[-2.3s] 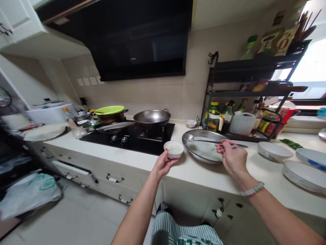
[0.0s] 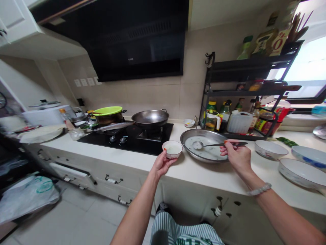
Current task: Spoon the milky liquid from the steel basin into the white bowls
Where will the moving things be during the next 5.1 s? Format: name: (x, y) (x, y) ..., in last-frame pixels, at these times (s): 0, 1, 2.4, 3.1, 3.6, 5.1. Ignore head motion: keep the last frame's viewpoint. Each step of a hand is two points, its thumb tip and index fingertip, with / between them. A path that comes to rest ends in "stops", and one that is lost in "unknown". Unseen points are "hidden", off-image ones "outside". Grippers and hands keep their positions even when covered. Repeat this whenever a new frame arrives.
steel ladle: (216, 144) (218, 143) (213, 136) (192, 147) (189, 151) (207, 148)
right hand: (222, 139)/(225, 142) (225, 138)/(228, 141) (221, 131)/(223, 133) (198, 151)/(197, 148) (200, 167)/(190, 164) (210, 147)/(212, 146)

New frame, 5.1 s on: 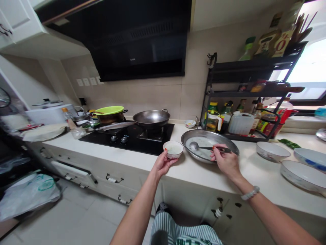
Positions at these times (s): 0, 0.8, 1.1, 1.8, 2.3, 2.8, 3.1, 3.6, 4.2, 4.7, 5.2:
steel ladle: (208, 148) (215, 146) (216, 145) (216, 145) (215, 144) (201, 140) (192, 143) (192, 147) (211, 145) (211, 146) (215, 146)
right hand: (211, 147)/(213, 147) (223, 141)/(227, 144) (224, 141)/(227, 143) (223, 140)/(227, 143) (223, 140)/(226, 143) (209, 135)/(212, 138) (199, 143)/(199, 142) (199, 150)/(198, 147) (215, 143)/(217, 144) (218, 141)/(222, 143) (222, 142)/(226, 143)

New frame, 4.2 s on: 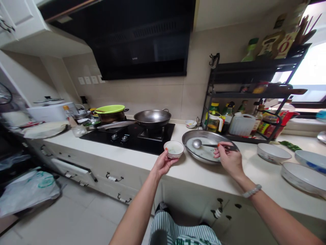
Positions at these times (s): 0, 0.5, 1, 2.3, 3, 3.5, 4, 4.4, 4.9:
steel ladle: (212, 146) (212, 147) (216, 146) (217, 147) (202, 141) (196, 144) (195, 148) (198, 147) (208, 144)
right hand: (216, 143)/(218, 144) (219, 141)/(223, 144) (224, 142)/(227, 144) (225, 144)/(229, 145) (209, 137)/(212, 139) (203, 153)/(200, 149) (203, 160)/(196, 156) (207, 148)/(206, 146) (218, 143)/(222, 145)

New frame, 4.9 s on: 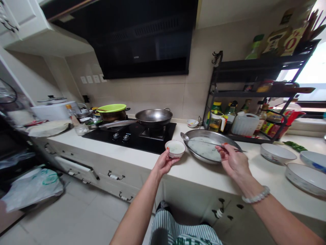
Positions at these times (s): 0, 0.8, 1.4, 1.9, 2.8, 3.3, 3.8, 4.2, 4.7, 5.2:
steel ladle: (210, 144) (218, 150) (222, 148) (222, 148) (224, 148) (208, 142) (198, 141) (199, 144) (211, 145) (214, 146)
right hand: (220, 143)/(224, 145) (224, 146)/(226, 149) (230, 144)/(234, 145) (230, 143)/(234, 145) (231, 143)/(235, 145) (216, 136)/(220, 138) (206, 149)/(201, 145) (208, 143)/(209, 143) (216, 142)/(217, 144) (221, 141)/(224, 143)

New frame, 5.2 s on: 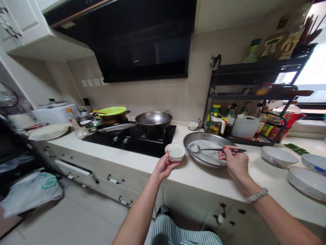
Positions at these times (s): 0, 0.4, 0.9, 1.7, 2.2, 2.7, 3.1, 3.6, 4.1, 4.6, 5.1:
small white bowl: (175, 152) (175, 153) (175, 153) (175, 152) (175, 153) (173, 153) (168, 153) (161, 152) (159, 152) (155, 150) (155, 149)
steel ladle: (214, 150) (219, 149) (222, 146) (222, 145) (201, 142) (193, 149) (184, 155) (176, 155) (173, 153) (169, 150) (172, 147)
left hand: (169, 152)/(173, 152) (169, 152)/(173, 151) (169, 152)/(172, 152) (169, 152)/(172, 152) (170, 152)/(172, 152) (168, 153)/(170, 152) (163, 155)/(166, 153) (156, 154)/(160, 152) (154, 152)/(158, 151) (152, 150)/(156, 151) (152, 150)/(156, 151)
right hand: (221, 145)/(225, 147) (226, 145)/(230, 147) (231, 142)/(234, 144) (229, 140)/(232, 142) (210, 137)/(213, 139) (203, 159)/(198, 155) (198, 171)/(188, 166) (189, 168)/(179, 165) (184, 164)/(176, 161) (179, 161)/(171, 159) (178, 150)/(177, 148)

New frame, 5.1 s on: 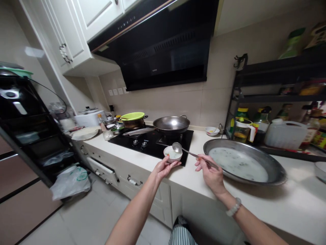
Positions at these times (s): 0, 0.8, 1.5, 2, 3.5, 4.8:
steel ladle: (193, 154) (265, 174) (277, 190) (233, 165) (234, 150) (297, 169)
wide white patterned bowl: outside outside outside outside (312, 190) (307, 190)
left hand: (170, 155)/(174, 156) (171, 167)/(172, 166) (288, 207)/(282, 192) (234, 162)/(237, 166) (226, 146)/(232, 147) (292, 161)/(298, 166)
right hand: (200, 158)/(198, 156) (289, 184)/(286, 184) (276, 195)/(275, 191) outside outside outside

